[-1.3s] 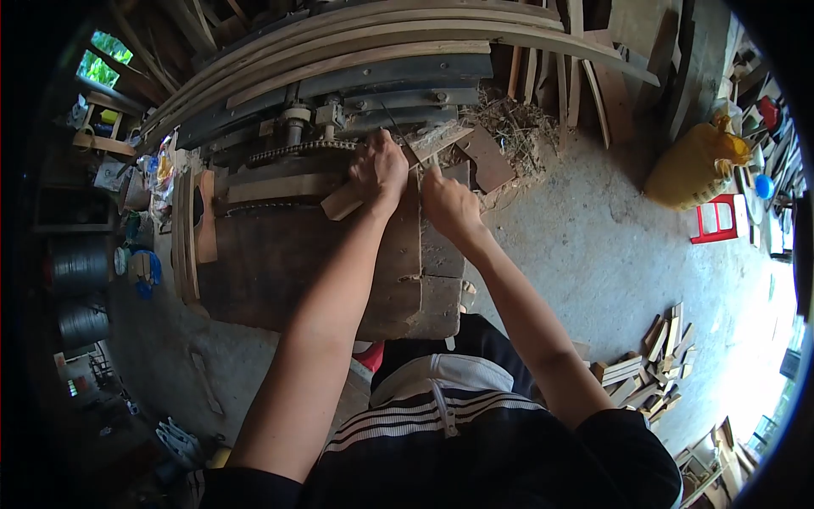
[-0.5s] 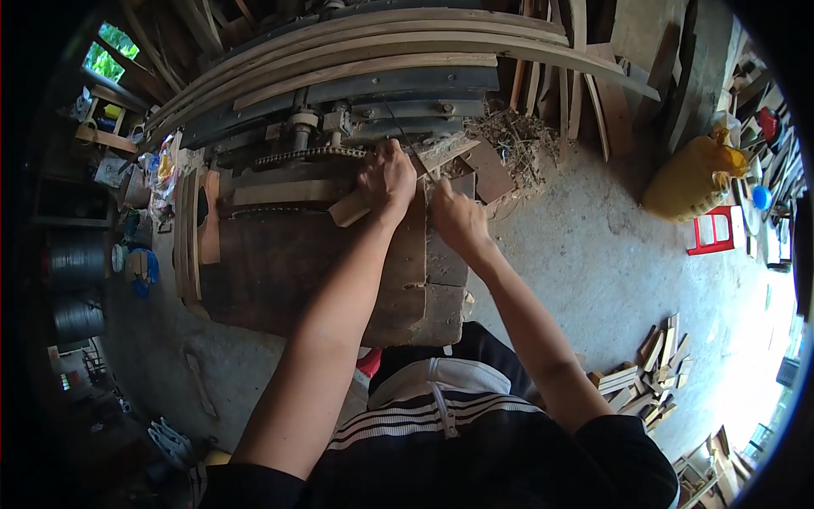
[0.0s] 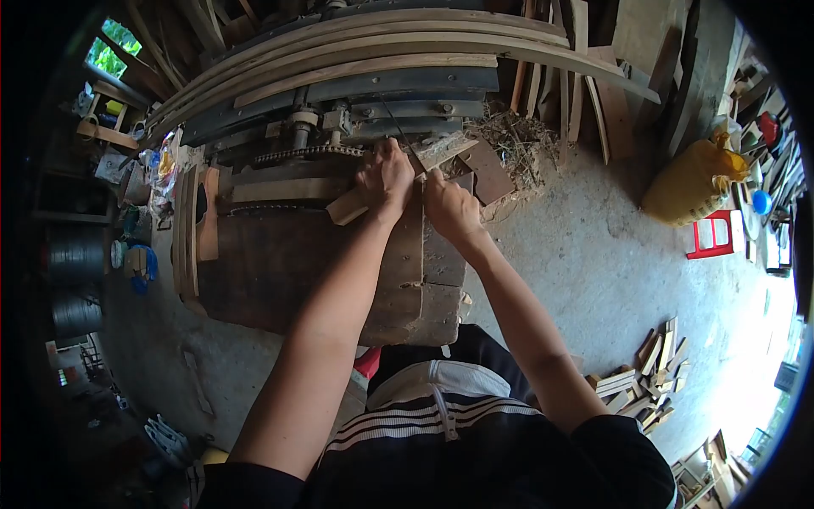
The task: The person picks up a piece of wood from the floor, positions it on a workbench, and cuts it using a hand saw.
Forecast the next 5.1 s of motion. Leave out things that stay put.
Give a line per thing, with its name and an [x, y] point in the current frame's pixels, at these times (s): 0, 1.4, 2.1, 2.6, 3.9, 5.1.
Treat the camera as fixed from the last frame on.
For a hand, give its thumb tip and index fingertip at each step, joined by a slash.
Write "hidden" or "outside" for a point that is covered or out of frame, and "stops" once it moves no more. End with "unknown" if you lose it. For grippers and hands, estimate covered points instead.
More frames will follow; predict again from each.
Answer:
thin-bladed hand saw: [410, 146] [421, 167] [410, 147] [411, 148] [419, 161] [412, 151]
right hand: [435, 189]/[439, 187] [449, 212]/[455, 209] [430, 181]/[435, 178] [440, 193]/[444, 195] [443, 206]/[449, 202] [434, 182]/[437, 181]

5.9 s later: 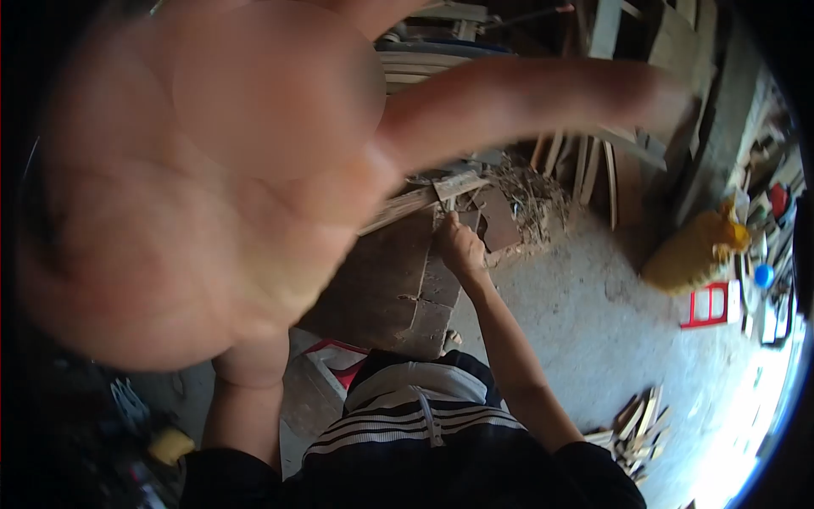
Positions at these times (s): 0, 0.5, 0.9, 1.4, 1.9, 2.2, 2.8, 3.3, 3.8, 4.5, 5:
thin-bladed hand saw: [439, 197] [440, 203] [432, 180] [432, 181] [432, 182] [429, 179] [432, 180] [427, 170] [438, 198] [432, 179] [439, 196]
right hand: [447, 223]/[449, 229] [445, 225]/[452, 227] [445, 227]/[452, 226] [445, 225]/[452, 225] [445, 224]/[453, 225] [443, 225]/[451, 223] [444, 225]/[451, 226] [439, 209]/[446, 215] [453, 237]/[458, 238] [445, 227]/[453, 226] [455, 243]/[460, 245]

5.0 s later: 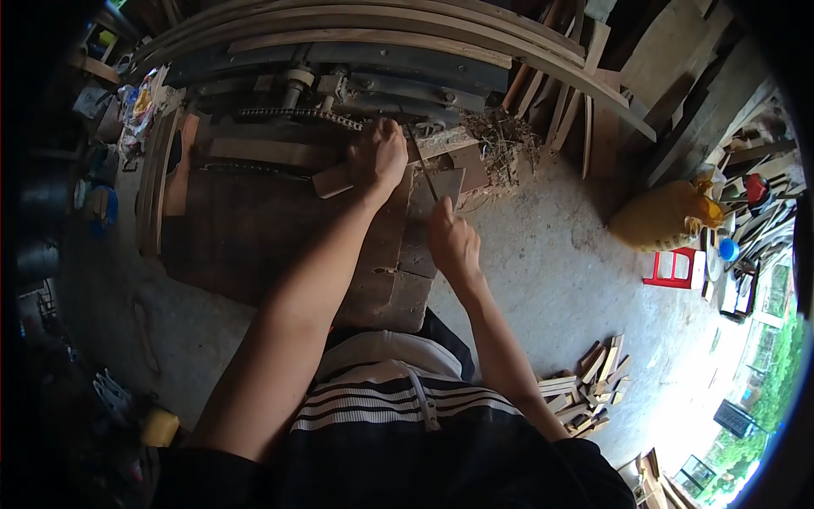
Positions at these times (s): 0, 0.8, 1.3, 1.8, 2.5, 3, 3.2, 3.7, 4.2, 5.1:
thin-bladed hand saw: [420, 155] [417, 148] [422, 164] [415, 142] [420, 158] [420, 161] [414, 138] [419, 150] [422, 165] [420, 160]
right hand: [439, 211]/[443, 211] [434, 205]/[439, 205] [438, 219]/[446, 220] [428, 198]/[434, 196] [433, 210]/[441, 208] [433, 220]/[442, 219] [424, 179]/[431, 180] [432, 198]/[438, 199] [435, 214]/[443, 213] [434, 211]/[440, 209]

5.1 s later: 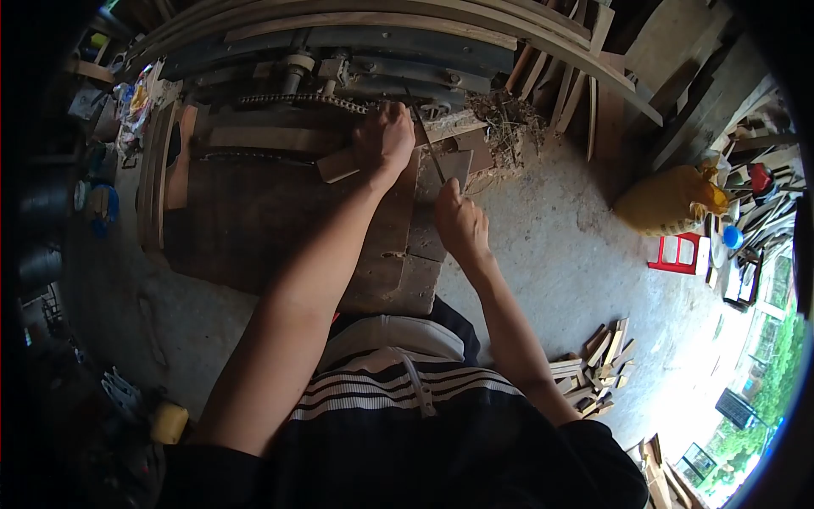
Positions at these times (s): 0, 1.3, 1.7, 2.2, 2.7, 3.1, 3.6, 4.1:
thin-bladed hand saw: [427, 143] [429, 144] [430, 146] [428, 140] [426, 134] [424, 132] [419, 117] [417, 113]
right hand: [443, 194]/[448, 192] [448, 195]/[452, 195] [443, 194]/[451, 190] [444, 190]/[450, 189] [444, 187]/[449, 186] [442, 186]/[449, 185] [434, 169]/[443, 170] [431, 168]/[438, 169]

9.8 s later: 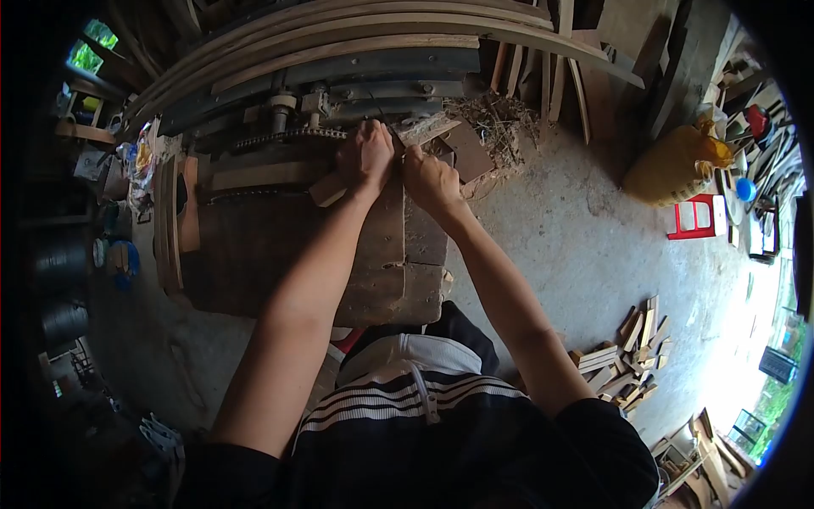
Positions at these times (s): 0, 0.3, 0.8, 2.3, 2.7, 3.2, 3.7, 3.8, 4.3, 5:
thin-bladed hand saw: [389, 129] [383, 116] [387, 118] [407, 136] [400, 127] [402, 129] [392, 117] [407, 130] [410, 131] [403, 129]
right hand: [414, 158]/[416, 161] [411, 147]/[415, 147] [413, 152]/[420, 154] [434, 165]/[439, 169] [432, 163]/[437, 161] [436, 172]/[443, 169] [420, 148]/[427, 150] [434, 160]/[443, 161] [450, 170]/[454, 170] [432, 160]/[437, 158]

